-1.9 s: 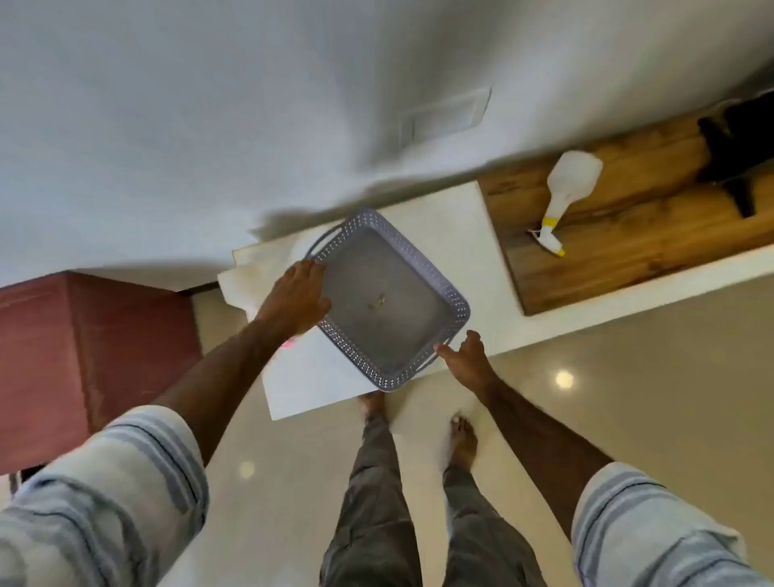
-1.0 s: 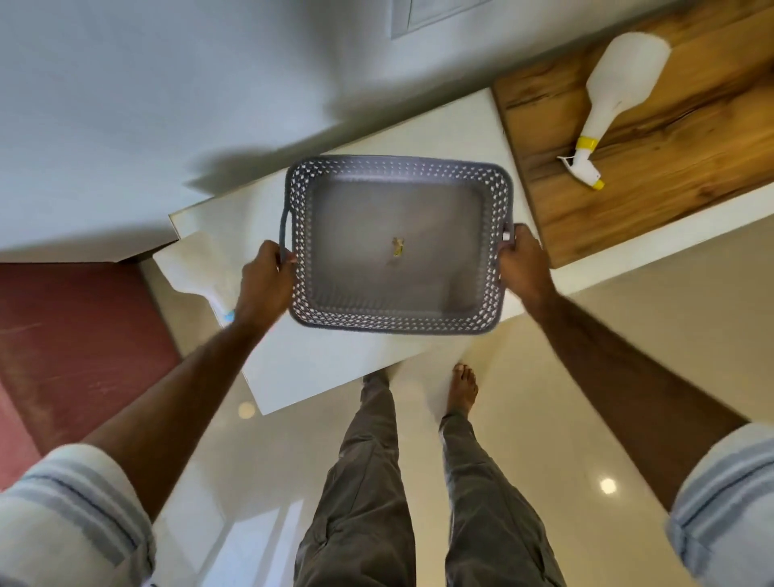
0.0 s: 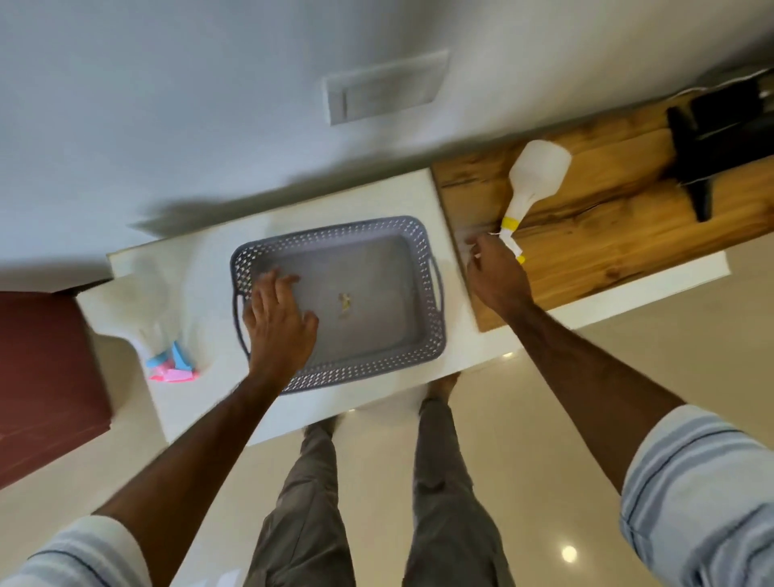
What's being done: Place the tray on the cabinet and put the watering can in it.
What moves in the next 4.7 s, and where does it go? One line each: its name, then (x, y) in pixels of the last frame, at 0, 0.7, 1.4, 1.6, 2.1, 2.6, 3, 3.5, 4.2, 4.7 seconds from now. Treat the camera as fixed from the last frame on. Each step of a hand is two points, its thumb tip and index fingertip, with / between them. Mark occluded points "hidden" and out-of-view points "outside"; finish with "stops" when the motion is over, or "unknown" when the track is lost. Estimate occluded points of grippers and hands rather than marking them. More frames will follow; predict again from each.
white spray bottle with yellow collar and yellow nozzle: (532, 186) (539, 183) (388, 247) (394, 252) stops
spray bottle with pink head and blue trigger: (131, 321) (131, 321) (131, 321) (131, 321) (131, 321) (131, 321) (130, 319) (159, 316) (321, 277) (323, 279)
left hand: (307, 315)/(295, 281) (447, 277)/(443, 250) (258, 332)/(260, 287) (267, 329)/(248, 302) (253, 332)/(239, 311) (181, 381)/(139, 387) (164, 345)/(144, 354) (97, 346)/(100, 342) (254, 327)/(241, 312) (261, 361)/(225, 331)
right hand: (474, 258)/(469, 243) (534, 215)/(518, 199) (394, 261)/(390, 234) (391, 264)/(393, 237) (424, 288)/(438, 255) (228, 363)/(204, 364) (165, 326)/(125, 324) (185, 328)/(147, 316) (322, 297)/(309, 259) (341, 333)/(354, 280)

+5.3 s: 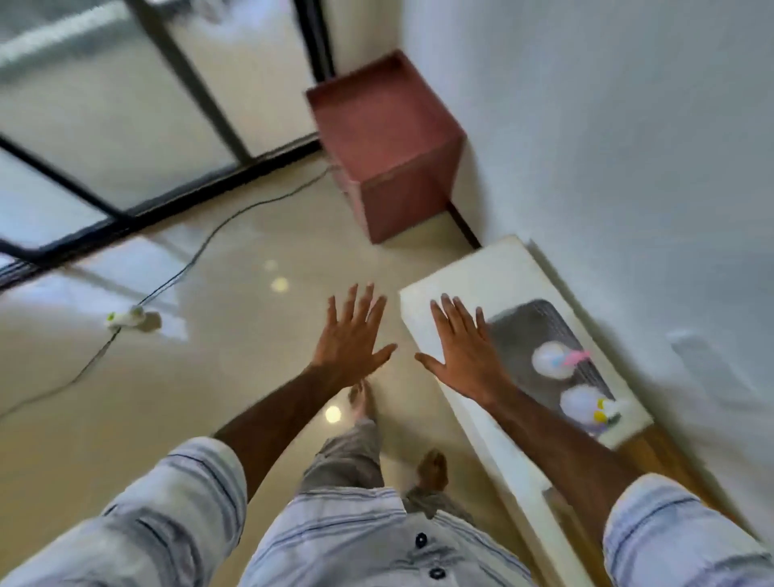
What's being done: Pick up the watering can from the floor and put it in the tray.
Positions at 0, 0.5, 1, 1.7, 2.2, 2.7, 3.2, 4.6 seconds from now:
spray bottle with yellow trigger and blue nozzle: (131, 318) (131, 318) (131, 318) (131, 318) (128, 317) (30, 288) outside (441, 314)
left hand: (397, 343)/(380, 295) (81, 390)/(43, 362) outside (38, 314)/(32, 305) (95, 324)/(96, 321) outside/(18, 282) outside (409, 319)/(456, 302)
right hand: (416, 352)/(436, 300) (129, 353)/(109, 303) outside (65, 300)/(69, 282) (126, 323)/(122, 307) (4, 300)/(24, 278) outside (443, 296)/(466, 297)

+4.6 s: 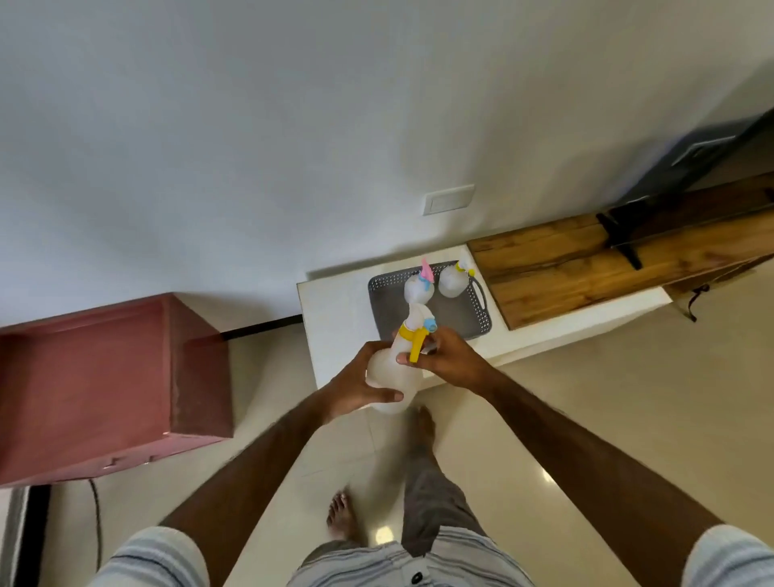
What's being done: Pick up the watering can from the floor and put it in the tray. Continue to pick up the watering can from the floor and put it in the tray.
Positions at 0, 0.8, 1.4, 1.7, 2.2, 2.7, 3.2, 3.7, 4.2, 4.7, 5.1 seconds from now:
spray bottle with yellow trigger and blue nozzle: (398, 367) (387, 298) stops
left hand: (405, 397)/(394, 349) (383, 320)/(367, 308) (382, 322)/(369, 311) (375, 351)/(351, 334) (263, 574)/outside outside outside unknown
right hand: (398, 357)/(398, 338) (389, 293)/(387, 285) (398, 307)/(394, 283) (380, 349)/(380, 321) (255, 556)/(202, 529) outside outside unknown

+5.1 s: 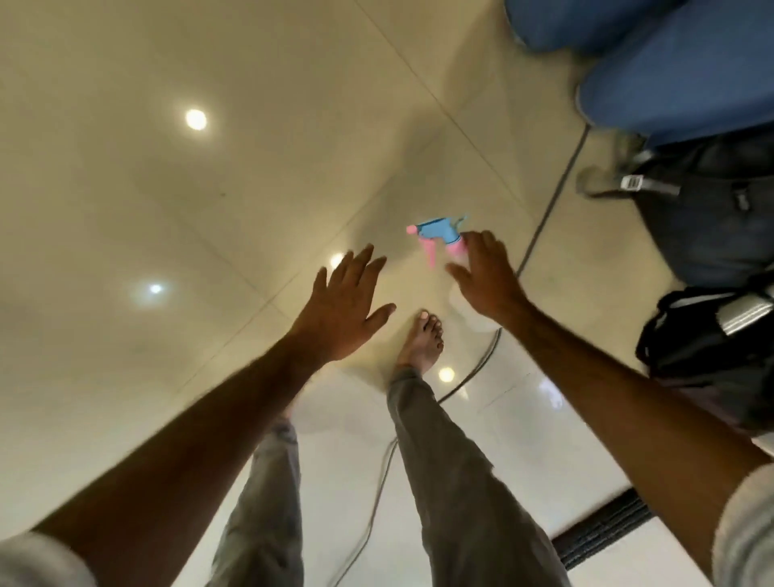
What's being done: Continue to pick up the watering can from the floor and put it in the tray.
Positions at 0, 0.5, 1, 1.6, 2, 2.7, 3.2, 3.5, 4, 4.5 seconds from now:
spray bottle with blue head and pink trigger: (473, 281) hidden hidden hidden outside outside outside outside outside outside

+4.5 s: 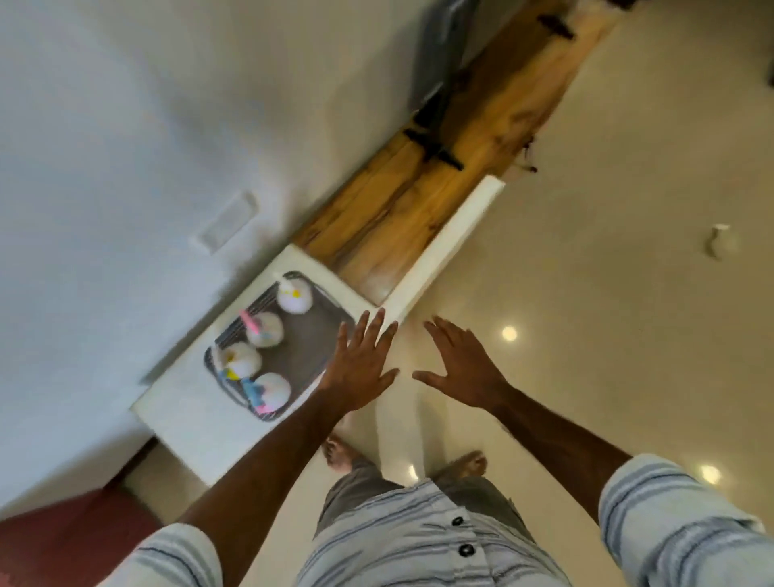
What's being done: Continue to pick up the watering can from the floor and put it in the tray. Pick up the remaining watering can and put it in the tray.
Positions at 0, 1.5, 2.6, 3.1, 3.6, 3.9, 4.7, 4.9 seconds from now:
left hand: (398, 369)/(392, 322) outside outside outside outside outside outside outside
right hand: (414, 371)/(429, 320) outside outside outside outside outside outside outside

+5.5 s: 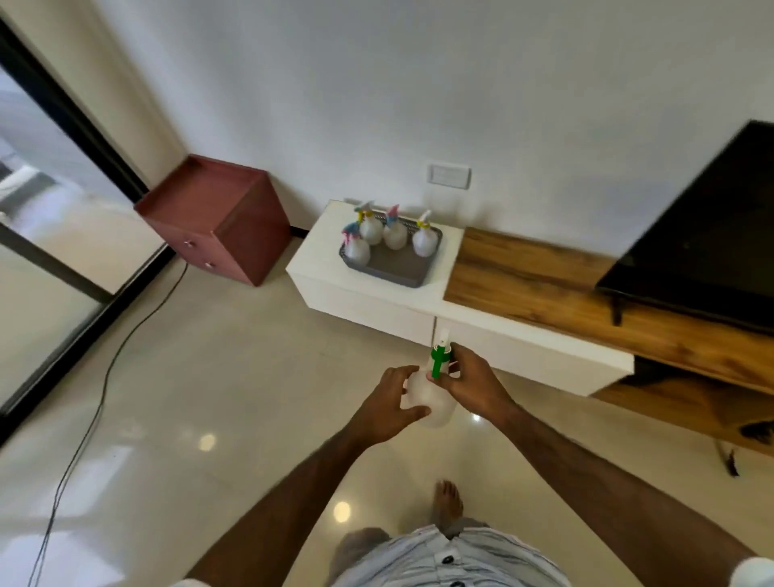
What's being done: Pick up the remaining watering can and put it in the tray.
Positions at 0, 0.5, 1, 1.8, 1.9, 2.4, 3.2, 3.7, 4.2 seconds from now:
white spray bottle with green trigger: (433, 389) (371, 246) (372, 218) (375, 233) (374, 227) (368, 202) hidden hidden hidden
left hand: (430, 410)/(417, 371) (335, 262)/(336, 254) (322, 230)/(323, 224) (336, 248)/(347, 237) (335, 240)/(344, 231) (359, 231)/(381, 217) (543, 491)/(595, 490) outside outside
right hand: (426, 375)/(433, 355) (373, 255)/(378, 243) (376, 231)/(381, 224) (380, 250)/(388, 240) (379, 248)/(389, 234) (384, 242)/(414, 233) (556, 584)/outside outside outside

